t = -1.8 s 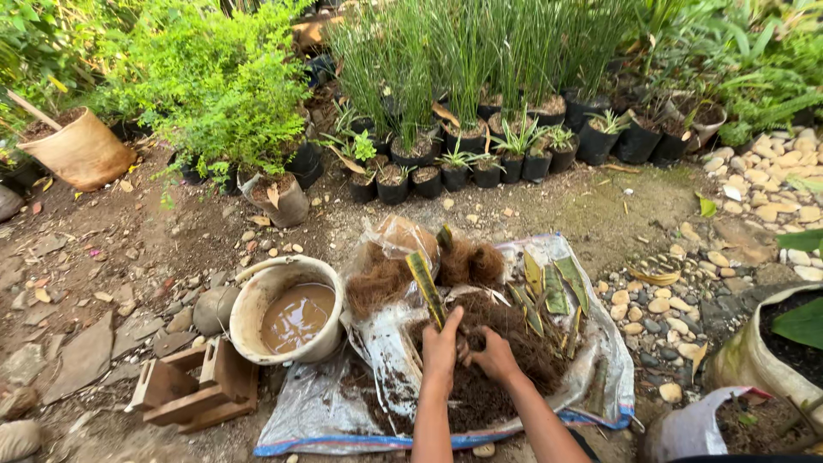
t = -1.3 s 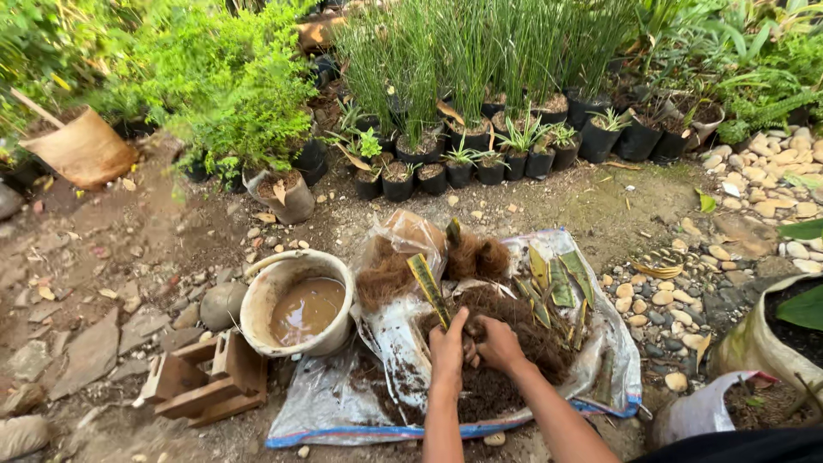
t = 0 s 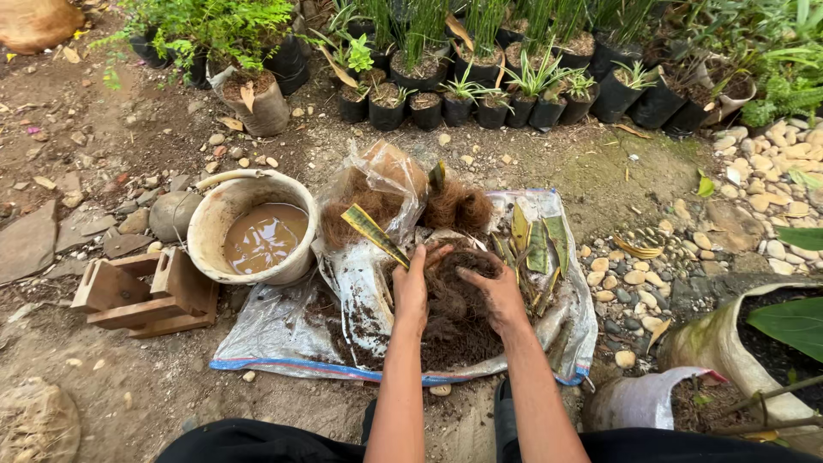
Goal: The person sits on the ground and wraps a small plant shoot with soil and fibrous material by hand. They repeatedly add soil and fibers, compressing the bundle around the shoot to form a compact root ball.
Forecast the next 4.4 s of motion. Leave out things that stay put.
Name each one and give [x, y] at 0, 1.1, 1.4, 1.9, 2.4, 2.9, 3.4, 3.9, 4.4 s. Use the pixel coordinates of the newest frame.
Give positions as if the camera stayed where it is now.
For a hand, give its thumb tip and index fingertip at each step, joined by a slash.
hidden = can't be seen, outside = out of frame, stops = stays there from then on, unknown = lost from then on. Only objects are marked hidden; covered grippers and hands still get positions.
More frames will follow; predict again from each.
snake plant cutting with soil ball: [406, 261] [416, 257] [419, 257] [428, 262] [427, 259] [425, 261] [421, 264] [413, 266] [422, 264]
left hand: [421, 246]/[436, 253] [424, 243]/[441, 265] [428, 239]/[442, 261] [459, 249]/[454, 265] [447, 246]/[448, 253] [448, 247]/[420, 263] [444, 247]/[422, 265] [421, 250]/[431, 269] [419, 243]/[437, 266]
right hand: [461, 273]/[469, 254] [460, 274]/[457, 255] [464, 280]/[460, 268] [474, 272]/[481, 254] [456, 297]/[472, 267] [464, 302]/[469, 268] [465, 299]/[475, 279] [469, 285]/[474, 276] [470, 281]/[473, 273]

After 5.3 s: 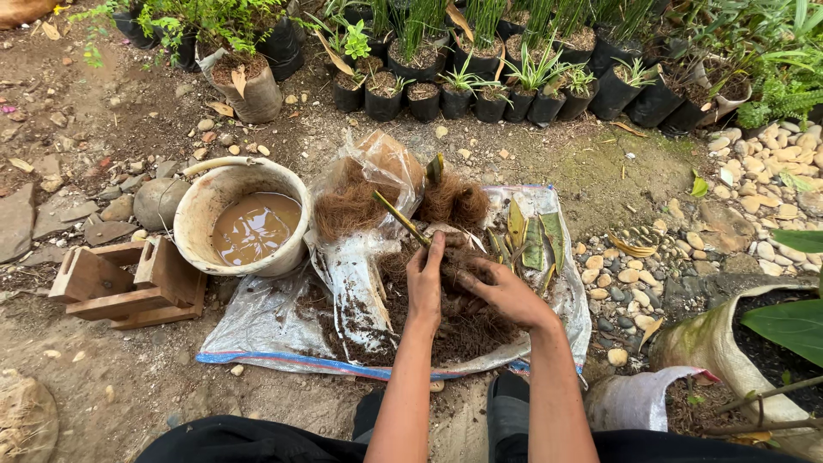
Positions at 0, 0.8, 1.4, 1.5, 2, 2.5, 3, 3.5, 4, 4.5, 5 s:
snake plant cutting with soil ball: [433, 250] [404, 263] [417, 257] [421, 253] [433, 242] [432, 247] [421, 255] [418, 249] [439, 240] [408, 252] [403, 249]
left hand: [437, 240]/[452, 250] [419, 241]/[419, 263] [432, 237]/[437, 249] [432, 241]/[430, 241] [450, 241]/[449, 238] [442, 235]/[446, 240] [435, 237]/[438, 258] [420, 237]/[431, 245] [463, 241]/[448, 237] [424, 237]/[428, 253] [405, 228]/[417, 248]
right hand: [461, 279]/[467, 261] [451, 301]/[450, 299] [452, 287]/[451, 285] [457, 277]/[452, 279] [455, 281]/[456, 280] [458, 297]/[461, 280] [451, 295]/[453, 275] [453, 276]/[457, 266] [469, 270]/[467, 252] [446, 283]/[441, 275] [463, 280]/[459, 257]

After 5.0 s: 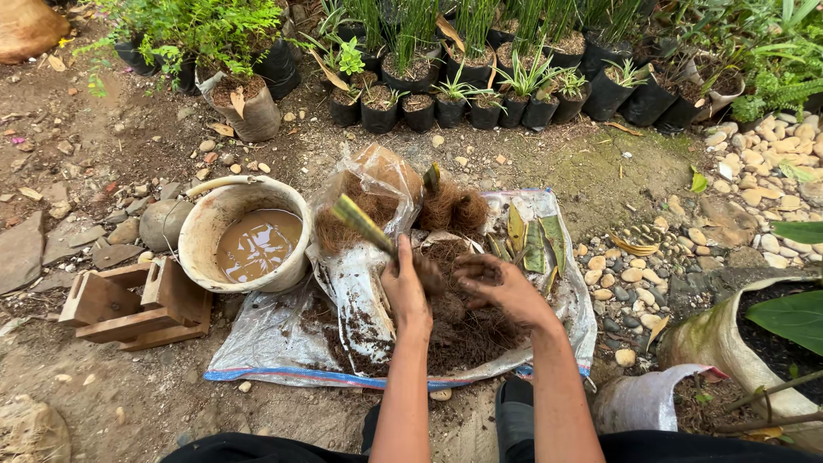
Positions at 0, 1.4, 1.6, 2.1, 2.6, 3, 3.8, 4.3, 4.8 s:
snake plant cutting with soil ball: [403, 258] [421, 256] [405, 261] [402, 262] [407, 264] [406, 263] [415, 265] [409, 261] [397, 257]
left hand: [403, 238]/[416, 257] [441, 248]/[444, 256] [425, 241]/[427, 263] [396, 234]/[409, 257] [408, 241]/[416, 264] [404, 240]/[417, 270] [386, 242]/[421, 256] [396, 244]/[424, 249] [407, 238]/[407, 244]
right hand: [463, 287]/[458, 264] [456, 287]/[451, 290] [451, 290]/[446, 291] [437, 302]/[442, 285] [433, 304]/[434, 256] [444, 301]/[438, 260] [433, 305]/[440, 261] [441, 283]/[448, 252] [437, 281]/[439, 270]

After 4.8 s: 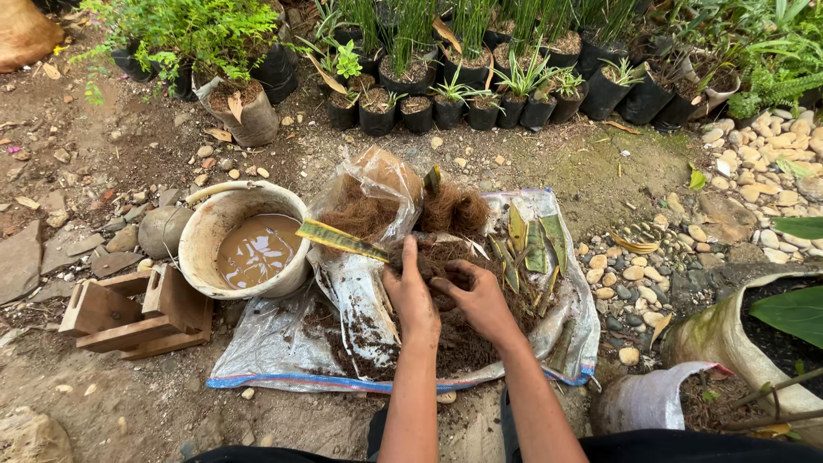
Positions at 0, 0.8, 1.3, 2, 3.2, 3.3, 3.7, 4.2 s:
snake plant cutting with soil ball: [397, 261] [412, 263] [438, 255] [502, 267] [513, 261] [514, 262] stops
left hand: [407, 242]/[408, 248] [427, 254]/[436, 248] [437, 246]/[439, 235] [436, 249]/[421, 243] [465, 253]/[452, 235] [468, 252]/[446, 232] [464, 250]/[471, 235] [491, 265]/[495, 252]
right hand: [438, 284]/[440, 273] [438, 282]/[427, 285] [445, 272]/[448, 257] [493, 252]/[484, 263] [518, 242]/[516, 271] [520, 236]/[513, 268] [545, 243]/[529, 257] [522, 239]/[514, 253]

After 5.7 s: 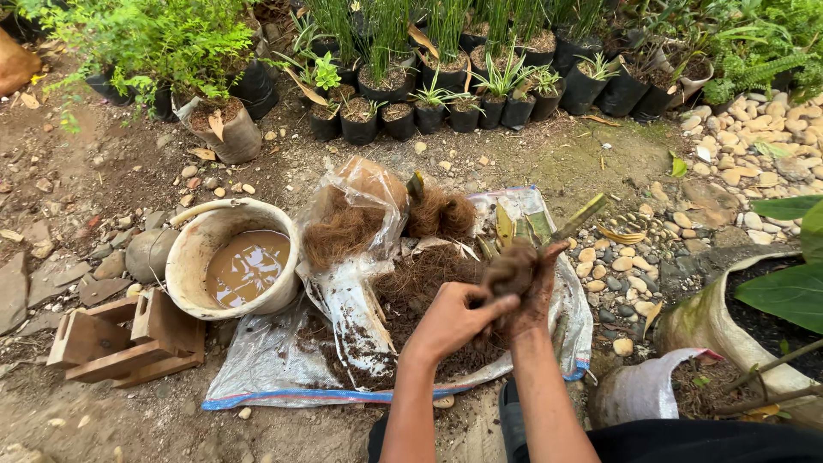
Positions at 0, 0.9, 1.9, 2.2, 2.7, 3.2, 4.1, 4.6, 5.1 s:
snake plant cutting with soil ball: [525, 264] [513, 263] [494, 267] [497, 261] [503, 260] [514, 252] [469, 259] stops
left hand: [513, 305]/[498, 323] [511, 316]/[495, 309] [499, 322]/[488, 330] [502, 322]/[478, 317] [487, 294]/[489, 301] [498, 306]/[495, 310] [452, 262]/[433, 252] [451, 267]/[438, 255] [447, 264]/[443, 253]
right hand: [563, 237]/[534, 255] [535, 237]/[515, 245] [518, 236]/[493, 248] [515, 241]/[506, 266] [527, 235]/[495, 251] [523, 235]/[518, 261] [470, 247]/[458, 255] stops

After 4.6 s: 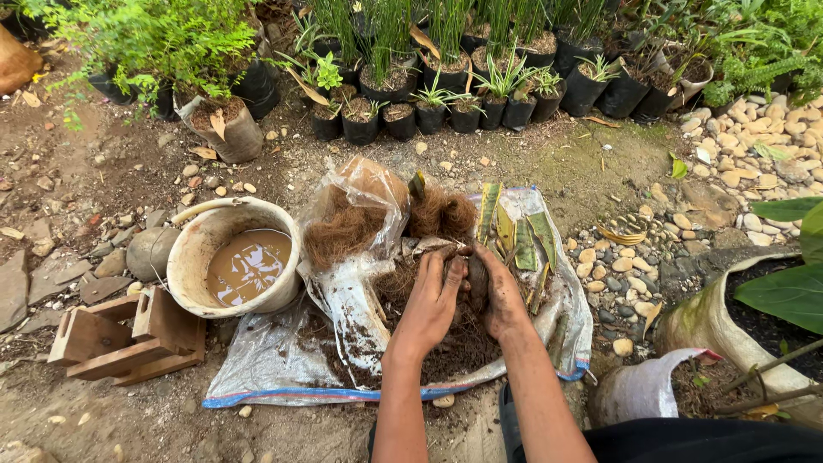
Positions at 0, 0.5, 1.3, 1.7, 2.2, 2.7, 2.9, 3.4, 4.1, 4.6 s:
snake plant cutting with soil ball: [478, 261] [474, 261] [419, 272] [420, 271] [411, 263] [429, 262] [429, 260] [436, 256] [449, 250] [444, 248]
left hand: [457, 264]/[443, 252] [452, 261]/[448, 251] [435, 266]/[433, 277] [435, 265]/[428, 271] [409, 253]/[419, 257] [417, 258]/[440, 258] [424, 260]/[433, 266] [426, 256]/[414, 246] [436, 254]/[427, 235] [471, 256]/[431, 230]
right hand: [479, 248]/[467, 253] [476, 246]/[461, 251] [437, 337]/[440, 334] [424, 360]/[439, 341] [444, 294]/[447, 276] [438, 279]/[434, 255] [446, 271]/[445, 246] [449, 270]/[453, 249] [469, 253]/[443, 261] [458, 263]/[453, 260]

